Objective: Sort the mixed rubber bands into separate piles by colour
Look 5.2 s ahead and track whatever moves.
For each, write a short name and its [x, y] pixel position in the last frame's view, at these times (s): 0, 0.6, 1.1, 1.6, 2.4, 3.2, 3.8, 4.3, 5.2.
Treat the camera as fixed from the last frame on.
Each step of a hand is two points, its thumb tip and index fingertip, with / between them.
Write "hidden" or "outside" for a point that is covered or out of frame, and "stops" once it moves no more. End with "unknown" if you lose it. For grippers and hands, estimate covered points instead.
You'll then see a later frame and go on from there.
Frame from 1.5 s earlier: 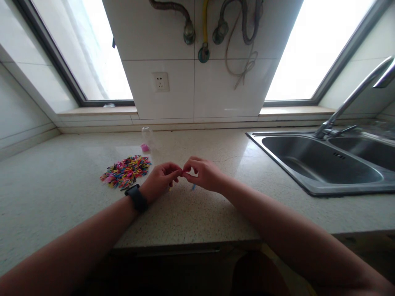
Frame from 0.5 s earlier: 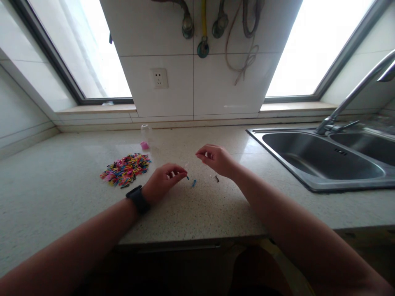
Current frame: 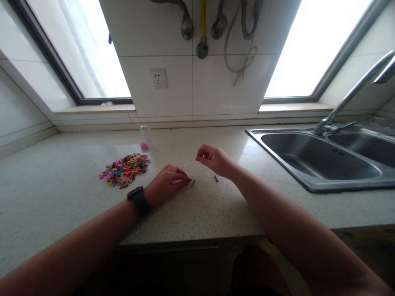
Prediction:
coral red rubber band: [196, 159] [196, 155] [196, 155] [196, 156] [196, 158] [201, 161] [204, 163] stops
left hand: [189, 184]/[193, 182] [187, 179]/[191, 175] [184, 177]/[184, 180] [185, 182]/[189, 185] [170, 161]/[179, 170] [171, 161]/[181, 173] [173, 163]/[181, 174] [175, 164]/[180, 172] [130, 167]/[132, 165]
right hand: [196, 159]/[198, 159] [196, 155]/[198, 153] [198, 156]/[199, 155] [197, 157]/[197, 156] [197, 159]/[196, 159] [194, 171]/[186, 165] [206, 159]/[197, 154] [215, 155]/[209, 152] [213, 154]/[209, 154]

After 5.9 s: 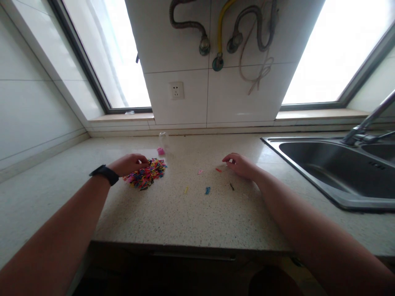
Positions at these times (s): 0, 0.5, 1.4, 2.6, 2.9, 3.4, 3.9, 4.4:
black rubber band: hidden hidden [196, 167] [203, 172] [208, 166] [213, 164] [234, 185] [233, 187]
left hand: [150, 166]/[149, 166] [151, 163]/[150, 165] [196, 171]/[195, 173] [200, 174]/[198, 178] [195, 172]/[194, 173] stops
right hand: [227, 163]/[223, 162] [227, 163]/[223, 163] [216, 165]/[211, 164] [206, 169]/[205, 170] [210, 164]/[208, 166] [216, 161]/[213, 163] [236, 181]/[237, 184] [233, 184]/[235, 186]

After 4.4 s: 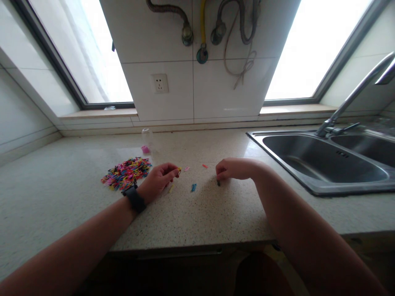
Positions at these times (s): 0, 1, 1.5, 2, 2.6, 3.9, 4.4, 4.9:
black rubber band: hidden [182, 173] [184, 174] [190, 171] [194, 166] [215, 177] [209, 181] [209, 181]
yellow rubber band: [179, 169] [182, 172] [182, 172] [183, 173] [180, 172] [181, 172] [182, 173] [183, 177]
left hand: [179, 171]/[179, 173] [182, 173]/[182, 175] [183, 174]/[182, 177] [182, 174]/[183, 175] [180, 171]/[184, 175] [181, 173]/[181, 174] [182, 176]/[182, 178] [184, 179]/[183, 181]
right hand: [219, 179]/[221, 181] [190, 175]/[190, 175] [183, 178]/[186, 178] [190, 172]/[191, 173] [193, 170]/[194, 169] [218, 177]/[213, 179] [197, 177]/[195, 176] [185, 178]/[187, 179]

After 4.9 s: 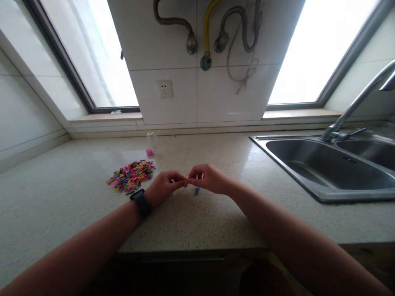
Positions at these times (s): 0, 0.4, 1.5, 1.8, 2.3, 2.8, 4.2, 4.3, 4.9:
yellow rubber band: [186, 181] [185, 179] [173, 183] [172, 188] [172, 191] stops
yellow rubber band: [187, 180] [187, 178] [195, 173] [195, 174] [194, 174] [195, 174] [195, 173] [195, 171] [205, 158]
left hand: [187, 182]/[186, 185] [188, 183]/[186, 184] [171, 183]/[178, 182] [172, 187]/[179, 188] [171, 189]/[179, 188] [172, 189]/[179, 187] [169, 191]/[171, 192] [169, 192]/[171, 192] [168, 181]/[168, 188]
right hand: [188, 182]/[190, 182] [188, 184]/[189, 183] [197, 173]/[198, 174] [196, 173]/[198, 175] [197, 173]/[198, 174] [197, 174]/[198, 175] [197, 172]/[198, 174] [198, 170]/[199, 172] [205, 157]/[205, 160]

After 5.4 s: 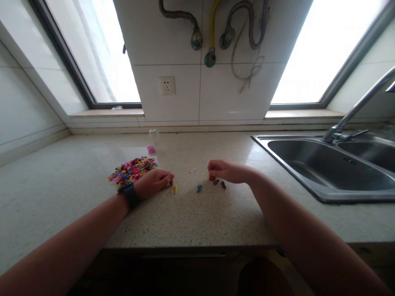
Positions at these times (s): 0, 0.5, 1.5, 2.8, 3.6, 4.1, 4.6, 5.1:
yellow rubber band: [209, 177] [208, 177] [190, 176] [183, 184] stops
right hand: [210, 175]/[211, 176] [210, 176]/[211, 176] [191, 174]/[191, 176] [189, 181]/[186, 181] [190, 186]/[184, 186] [189, 188]/[183, 186] [207, 164]/[200, 165] [228, 155]/[224, 154]

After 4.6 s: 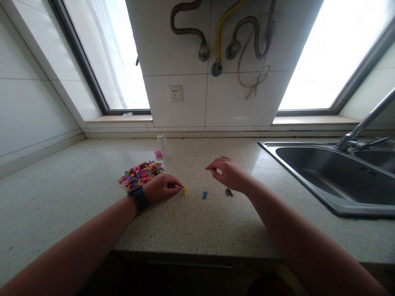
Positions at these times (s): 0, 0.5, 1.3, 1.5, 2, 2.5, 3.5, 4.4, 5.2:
left hand: [181, 189]/[183, 190] [178, 181]/[180, 183] [142, 169]/[141, 167] [142, 172]/[141, 171] [143, 171]/[142, 170] [144, 168]/[144, 167] [145, 166]/[143, 169] [146, 168]/[144, 169] [155, 169]/[152, 170]
right hand: [213, 171]/[206, 171] [235, 162]/[230, 161] [233, 163]/[230, 163] [233, 163]/[230, 163] [232, 164]/[229, 164] stops

